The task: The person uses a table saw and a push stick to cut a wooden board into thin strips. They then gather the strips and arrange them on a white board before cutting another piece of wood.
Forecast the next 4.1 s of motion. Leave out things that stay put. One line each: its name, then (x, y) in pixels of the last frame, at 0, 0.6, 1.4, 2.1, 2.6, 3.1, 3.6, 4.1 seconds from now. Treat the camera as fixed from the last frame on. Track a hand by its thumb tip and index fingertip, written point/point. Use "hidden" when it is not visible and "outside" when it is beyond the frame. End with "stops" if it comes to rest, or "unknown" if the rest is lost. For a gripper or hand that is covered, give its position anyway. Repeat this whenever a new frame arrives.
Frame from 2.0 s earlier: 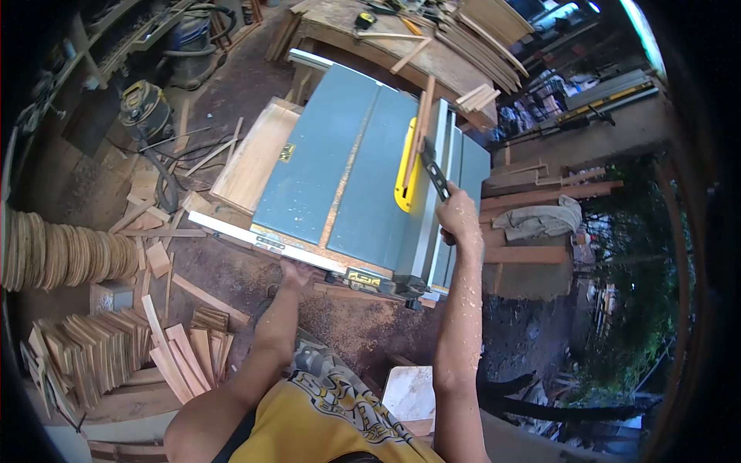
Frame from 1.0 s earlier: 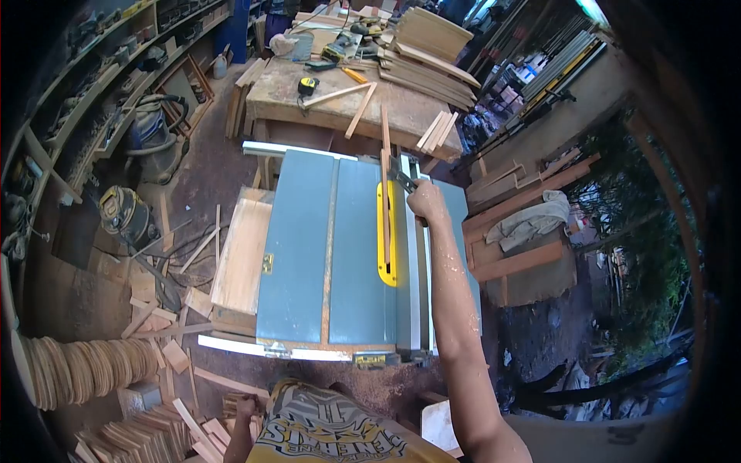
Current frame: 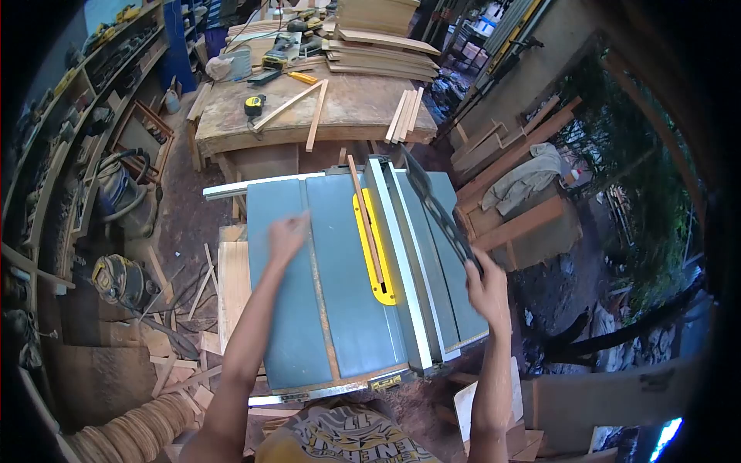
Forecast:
black push stick: (440, 214) (484, 385) (549, 356) (467, 293) (434, 297) (434, 297) (434, 297) hidden
thin wooden offcut: (366, 220) (335, 202) hidden hidden hidden hidden hidden hidden
single wooden strip: (288, 104) (288, 104) (288, 104) (288, 104) (288, 104) (288, 104) (288, 104) (319, 96)
left hand: (302, 218)/(296, 224) (329, 125)/(323, 127) (345, 422)/(340, 423) (491, 317)/(481, 315) (496, 267)/(491, 259) (446, 143)/(442, 138) (315, 107)/(308, 104) (320, 100)/(313, 99)
right hand: (469, 262)/(470, 249) (482, 430)/(482, 424) (541, 394)/(544, 387) (534, 351)/(529, 336) (541, 290)/(536, 284) (511, 169)/(504, 157) (420, 110)/(398, 94) (421, 111)/(406, 100)

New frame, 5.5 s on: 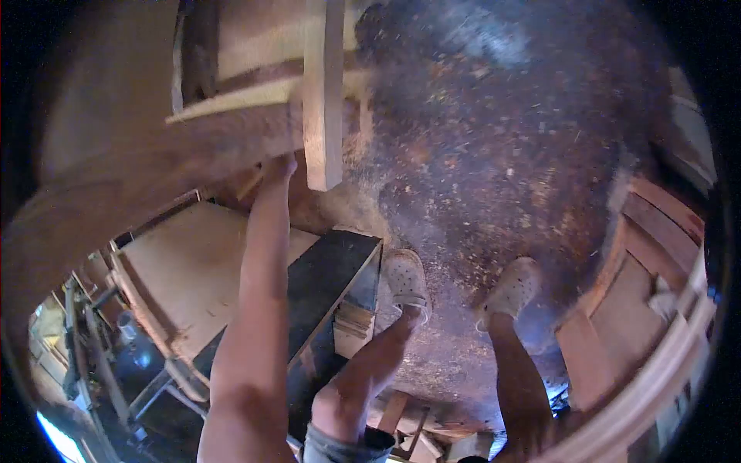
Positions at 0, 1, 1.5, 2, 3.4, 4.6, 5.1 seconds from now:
bundle of pale wooden strips: (643, 399) hidden outside outside outside (370, 454) outside

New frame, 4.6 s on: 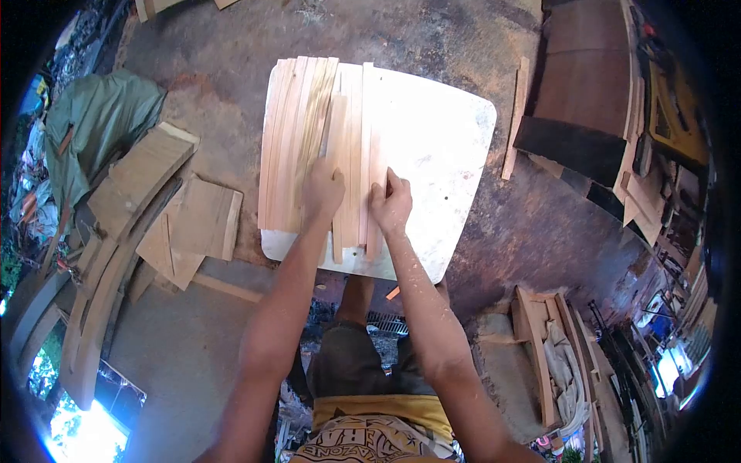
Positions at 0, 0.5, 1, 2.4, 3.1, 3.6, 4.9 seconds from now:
bundle of pale wooden strips: (353, 162) (348, 149) (364, 146) (363, 147) (363, 149) (360, 147) (356, 154)
left hand: (338, 171)/(324, 161) (324, 167)/(322, 162) (330, 155)/(317, 144) (325, 138)/(320, 129) (333, 137)/(322, 126) (346, 162)/(334, 139) (330, 226)/(330, 231)
right hand: (377, 187)/(389, 170) (349, 188)/(358, 169) (387, 186)/(408, 166) (387, 183)/(402, 163) (389, 179)/(401, 158) (376, 175)/(388, 155) (352, 69)/(360, 59)

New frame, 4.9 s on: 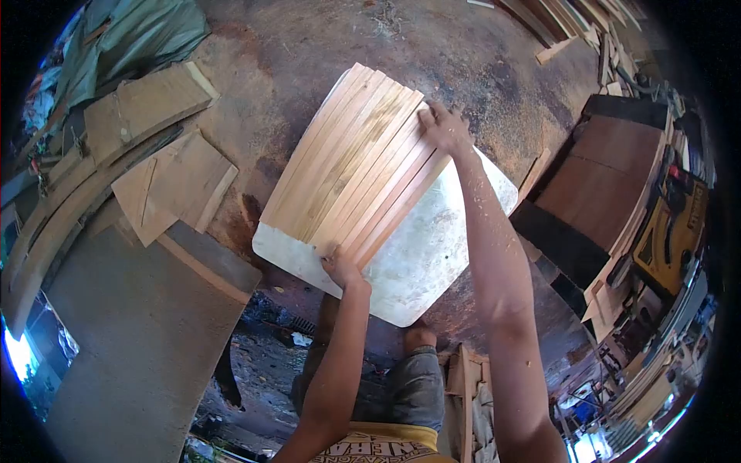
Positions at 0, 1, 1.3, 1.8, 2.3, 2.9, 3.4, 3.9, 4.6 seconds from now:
bundle of pale wooden strips: (386, 188) (339, 175) (315, 163) (319, 150) stops
row of pinkish wooden strips: (333, 154) (307, 157) (359, 177) (362, 175) (369, 169) (350, 168) (353, 162) (355, 164) (349, 164)
left hand: (334, 246)/(328, 249) (286, 240)/(286, 243) (273, 214)/(272, 220) (298, 257)/(295, 259) (337, 249)/(334, 245) (313, 252)/(308, 243) (311, 251)/(312, 248) (319, 249)/(319, 243) (315, 247)/(316, 239)
right hand: (424, 111)/(432, 103) (374, 75)/(378, 63) (346, 84)/(356, 60) (424, 97)/(435, 85) (430, 115)/(441, 107) (409, 99)/(415, 95) (411, 102)/(418, 93) (415, 98)/(419, 91) (407, 99)/(417, 87)

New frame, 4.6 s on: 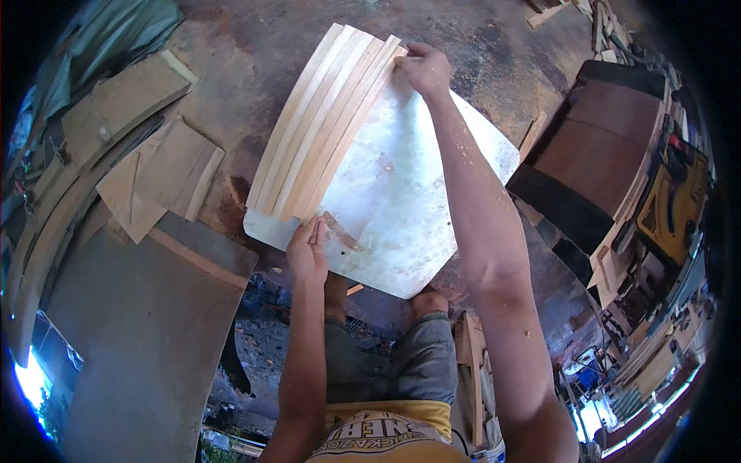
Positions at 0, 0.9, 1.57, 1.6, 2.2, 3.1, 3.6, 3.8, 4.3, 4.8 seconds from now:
bundle of pale wooden strips: (301, 119) (311, 120) (314, 117) (315, 117) (316, 116) (314, 117) (311, 117) (310, 118) (313, 118) (316, 115)
left hand: (309, 223)/(310, 214) (304, 113)/(300, 94) (293, 105)/(283, 89) (283, 112)/(271, 98) (302, 113)/(294, 99) (305, 113)/(298, 95) (297, 105)/(288, 86) (322, 76)/(316, 61) (346, 46)/(364, 23) (344, 48)/(365, 27)
right hand: (397, 60)/(407, 47) (369, 103)/(373, 103) (379, 100)/(403, 80) (379, 96)/(406, 76) (385, 95)/(398, 86) (389, 107)/(397, 100) (394, 69)/(412, 50) (382, 61)/(396, 40) (342, 138)/(388, 137) (318, 169)/(355, 156)

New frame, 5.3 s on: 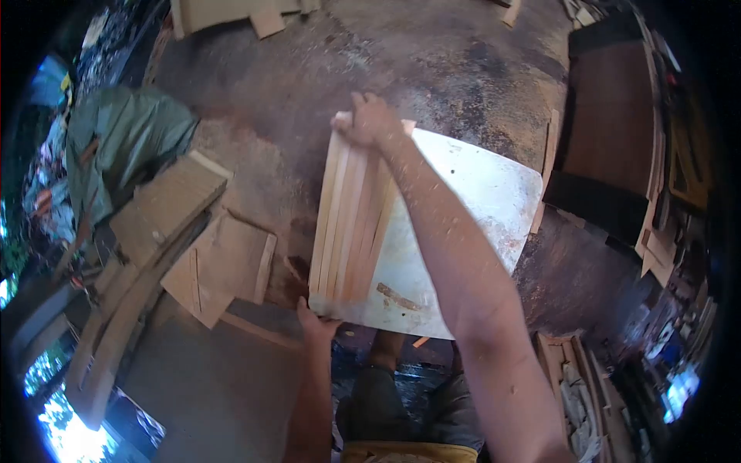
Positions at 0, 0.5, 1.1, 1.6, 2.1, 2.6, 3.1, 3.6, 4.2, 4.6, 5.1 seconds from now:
bundle of pale wooden strips: (344, 212) (337, 215) (349, 197) (349, 197) (349, 197) (349, 197) (349, 197) hidden hidden hidden hidden
row of pinkish wooden strips: (375, 214) (371, 219) (390, 194) (390, 194) (390, 194) (390, 194) (390, 194) hidden hidden hidden hidden
left hand: (296, 285)/(311, 281) (306, 277)/(323, 266) (292, 248)/(285, 241) (316, 235)/(314, 229) (561, 319)/(547, 299) (617, 326)/(612, 312) (573, 241)/(557, 232) (624, 26)/(617, 27) unknown
right hand: (339, 124)/(357, 99) (336, 121)/(351, 116) (397, 152)/(415, 149) (422, 224)/(431, 211) (557, 391)/(554, 384) (598, 382)/(592, 379) (634, 339)/(628, 336) (669, 242)/(660, 244) unknown

